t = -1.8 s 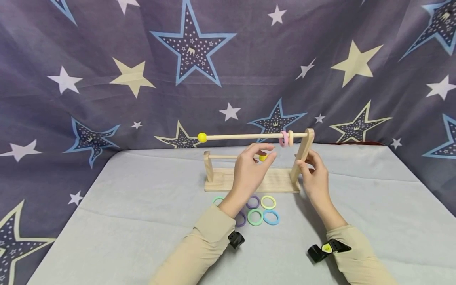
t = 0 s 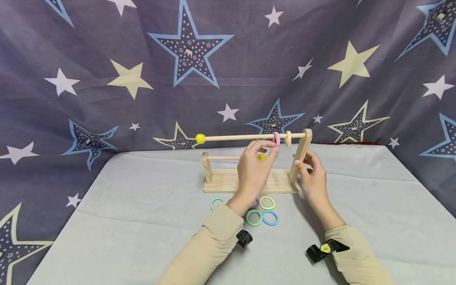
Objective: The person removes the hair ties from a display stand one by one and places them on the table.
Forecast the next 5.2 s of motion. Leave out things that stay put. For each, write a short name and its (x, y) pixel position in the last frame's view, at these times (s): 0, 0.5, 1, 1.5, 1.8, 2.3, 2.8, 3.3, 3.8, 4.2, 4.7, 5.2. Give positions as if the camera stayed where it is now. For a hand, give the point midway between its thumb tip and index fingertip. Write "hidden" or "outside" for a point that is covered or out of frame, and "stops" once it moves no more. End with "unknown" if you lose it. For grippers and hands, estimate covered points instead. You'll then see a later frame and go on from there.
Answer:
pink hair tie: (277, 139) (266, 139) (254, 139) (241, 140) (230, 140) (217, 140) (204, 139) (197, 139) (194, 141) (198, 152) (206, 165) (212, 180)
left hand: (272, 146) (260, 147) (248, 146) (235, 147) (223, 147) (209, 146) (196, 144) (191, 143) (190, 146) (193, 158) (199, 171) (206, 185)

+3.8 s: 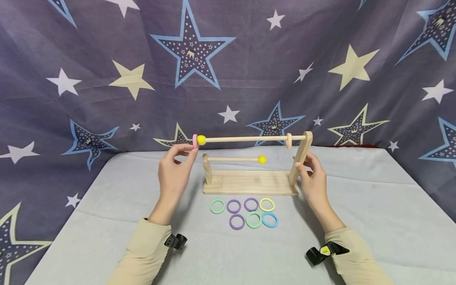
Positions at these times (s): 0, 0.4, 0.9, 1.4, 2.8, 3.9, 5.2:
pink hair tie: (195, 142) (199, 153) (207, 166) (213, 181) (221, 217) stops
left hand: (191, 147) (194, 159) (199, 172) (206, 186) (212, 218) (219, 202) (240, 171)

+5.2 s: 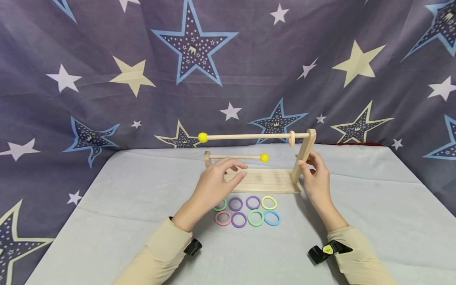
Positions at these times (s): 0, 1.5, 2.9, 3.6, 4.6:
peach hair tie: (292, 139) (293, 138) (288, 139) (272, 139) (249, 139)
left hand: (242, 170) (288, 144) (285, 144) (269, 146) (246, 143)

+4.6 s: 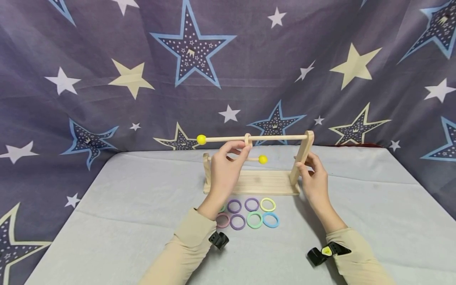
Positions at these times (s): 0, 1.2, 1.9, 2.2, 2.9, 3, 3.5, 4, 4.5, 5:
peach hair tie: (248, 141) (216, 140) (203, 140) (201, 140) (192, 145) (192, 146) (196, 159) (204, 180) (204, 193) (204, 204)
left hand: (244, 145) (210, 146) (197, 146) (194, 144) (189, 149) (189, 152) (191, 166) (196, 185) (197, 196) (197, 205)

